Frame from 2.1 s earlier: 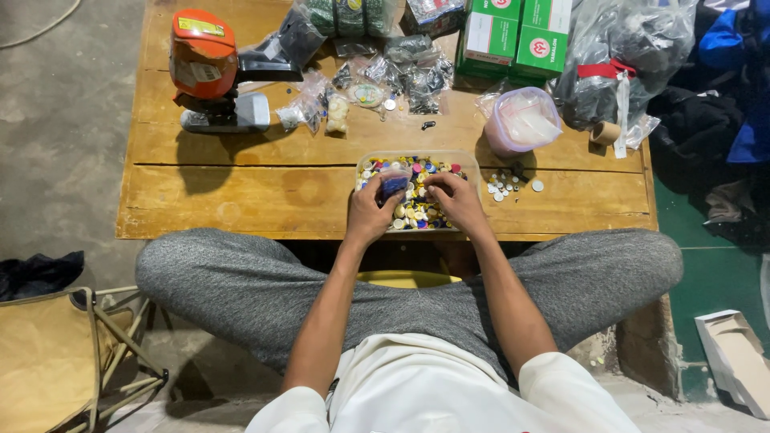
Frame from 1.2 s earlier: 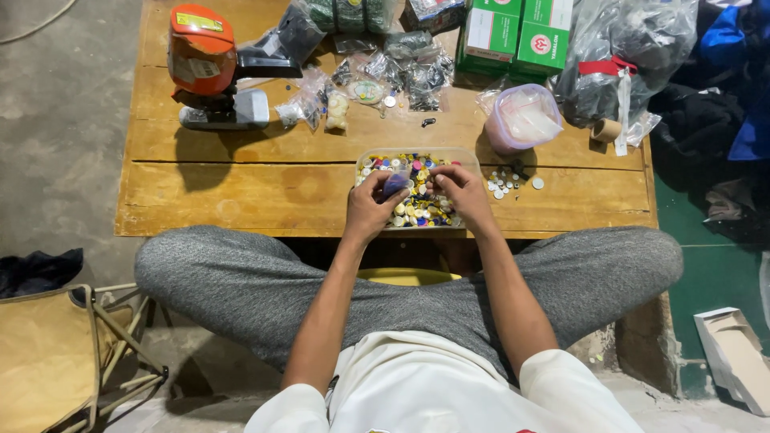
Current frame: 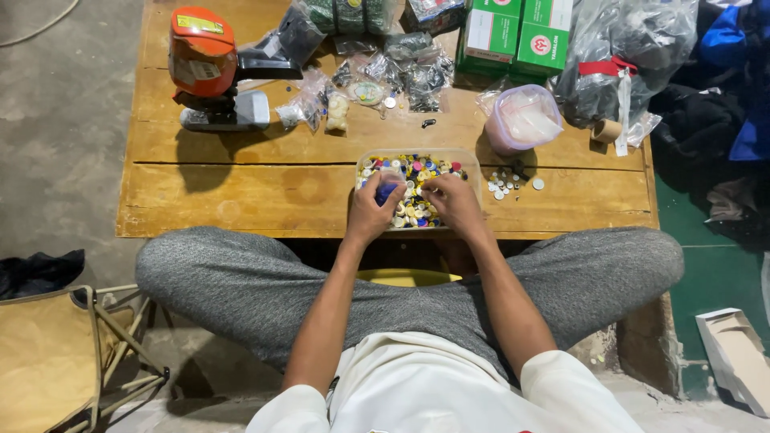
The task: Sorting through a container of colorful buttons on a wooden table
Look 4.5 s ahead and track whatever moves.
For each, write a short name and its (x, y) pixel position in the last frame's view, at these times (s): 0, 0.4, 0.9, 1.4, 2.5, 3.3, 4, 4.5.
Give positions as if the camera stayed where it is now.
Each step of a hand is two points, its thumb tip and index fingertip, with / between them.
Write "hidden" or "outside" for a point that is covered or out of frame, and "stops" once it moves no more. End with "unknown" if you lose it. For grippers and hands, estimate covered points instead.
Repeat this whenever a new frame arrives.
left hand: (404, 187)/(398, 185) (420, 200)/(410, 189) (420, 205)/(410, 188) (415, 194)/(404, 175) (407, 191)/(400, 179) stops
right hand: (425, 195)/(422, 188) (423, 182)/(426, 171) (430, 181)/(426, 172) (420, 205)/(416, 195) (432, 190)/(428, 171) (442, 188)/(433, 176) (429, 175)/(428, 171) (428, 182)/(430, 177)

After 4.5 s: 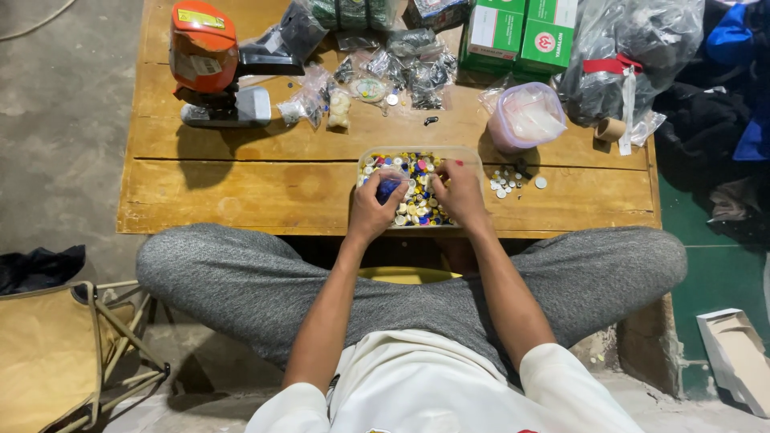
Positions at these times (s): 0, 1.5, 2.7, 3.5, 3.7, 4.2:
left hand: (409, 185)/(402, 180) (420, 200)/(413, 180) (409, 187)/(396, 175) (410, 196)/(401, 176) (412, 194)/(401, 176) (418, 196)/(409, 180)

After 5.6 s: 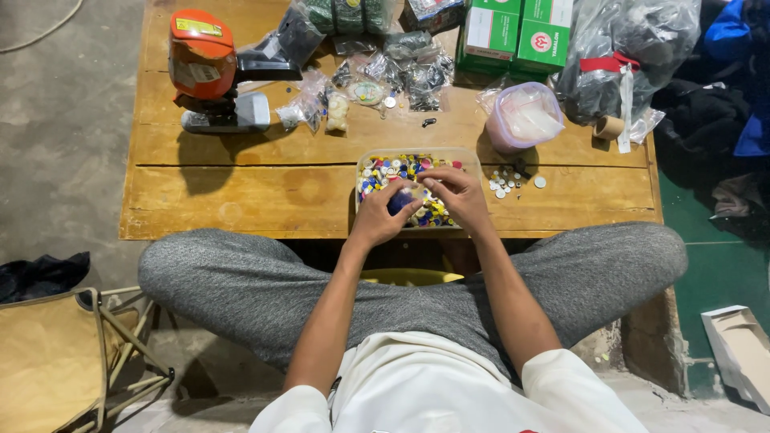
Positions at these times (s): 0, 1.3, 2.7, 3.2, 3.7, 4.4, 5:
left hand: (423, 206)/(419, 186) (412, 196)/(401, 181) (415, 194)/(404, 183) (416, 195)/(404, 185) (415, 194)/(405, 184) (416, 195)/(408, 184) (420, 204)/(414, 189)
right hand: (423, 180)/(418, 173) (430, 183)/(424, 172) (431, 178)/(428, 164) (440, 171)/(435, 163) (445, 167)/(438, 158) (430, 184)/(426, 176) (423, 183)/(419, 175)

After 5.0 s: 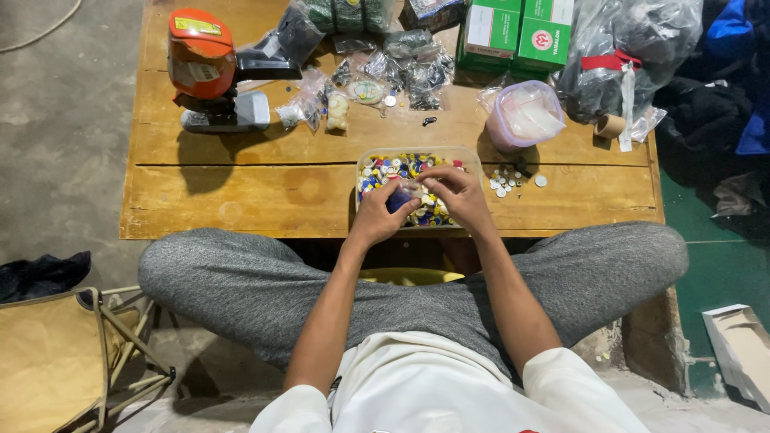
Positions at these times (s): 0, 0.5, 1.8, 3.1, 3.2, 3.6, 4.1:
left hand: (421, 203)/(415, 188) (417, 194)/(408, 185) (408, 189)/(405, 177) (414, 188)/(402, 176) (412, 189)/(403, 177) (422, 198)/(416, 180) (417, 184)/(414, 169)
right hand: (424, 182)/(419, 173) (423, 198)/(418, 184) (444, 181)/(436, 159) (436, 183)/(429, 175) (433, 185)/(427, 178) (421, 184)/(416, 174) (420, 184)/(424, 161)

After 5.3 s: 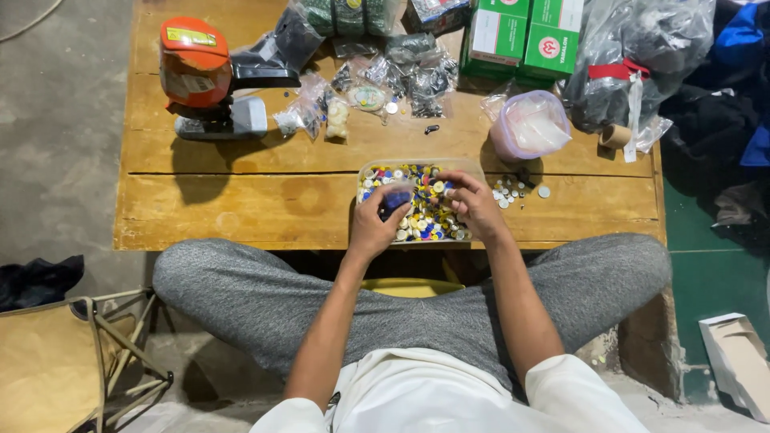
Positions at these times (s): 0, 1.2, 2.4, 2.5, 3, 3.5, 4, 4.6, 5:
small clear bag of blue buttons: (396, 198) (397, 207) (400, 210) (399, 208) (398, 209) (397, 207) (397, 208) (399, 209) (409, 219)
left hand: (409, 208)/(401, 190) (416, 209)/(409, 195) (420, 214)/(414, 199) (417, 211)/(411, 197) (417, 211)/(411, 198) (413, 209)/(408, 196) (415, 209)/(409, 197) (417, 211)/(411, 198) (422, 221)/(415, 202)
right hand: (444, 192)/(435, 169) (430, 207)/(425, 197) (444, 190)/(438, 181) (443, 197)/(436, 187) (438, 202)/(434, 196) (442, 196)/(436, 185) (441, 198)/(438, 186) (436, 199)/(437, 179) (419, 206)/(420, 195)

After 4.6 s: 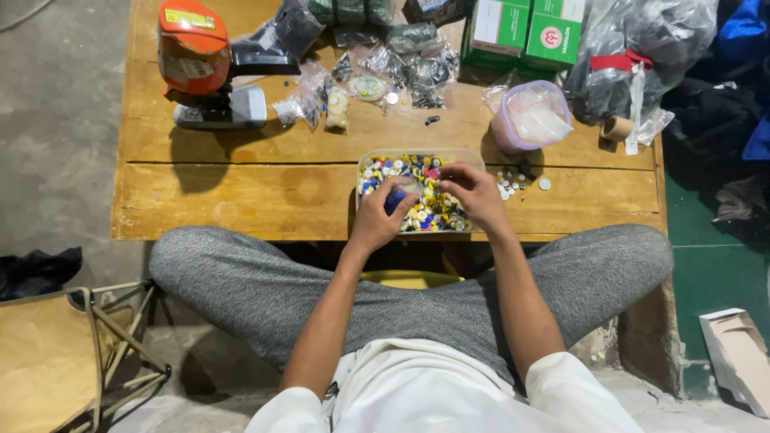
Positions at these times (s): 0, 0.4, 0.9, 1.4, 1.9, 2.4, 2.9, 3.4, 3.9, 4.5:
small clear bag of blue buttons: (401, 196) (410, 207) (383, 185) (389, 183) (385, 183) (392, 190) (399, 197) (404, 204) (404, 205) (399, 187)
left hand: (418, 198)/(413, 185) (423, 209)/(417, 190) (400, 183)/(389, 169) (409, 187)/(394, 172) (401, 188)/(392, 176) (406, 192)/(402, 181) (419, 201)/(407, 185) (422, 210)/(419, 191) (422, 211)/(416, 193) (409, 201)/(400, 174)
right hand: (438, 187)/(439, 167) (420, 194)/(422, 182) (410, 189)/(404, 169) (428, 183)/(421, 172) (434, 187)/(430, 165) (428, 190)/(429, 174) (428, 194)/(425, 185) (425, 192)/(425, 185) (439, 179)/(429, 174) (413, 208)/(416, 200)

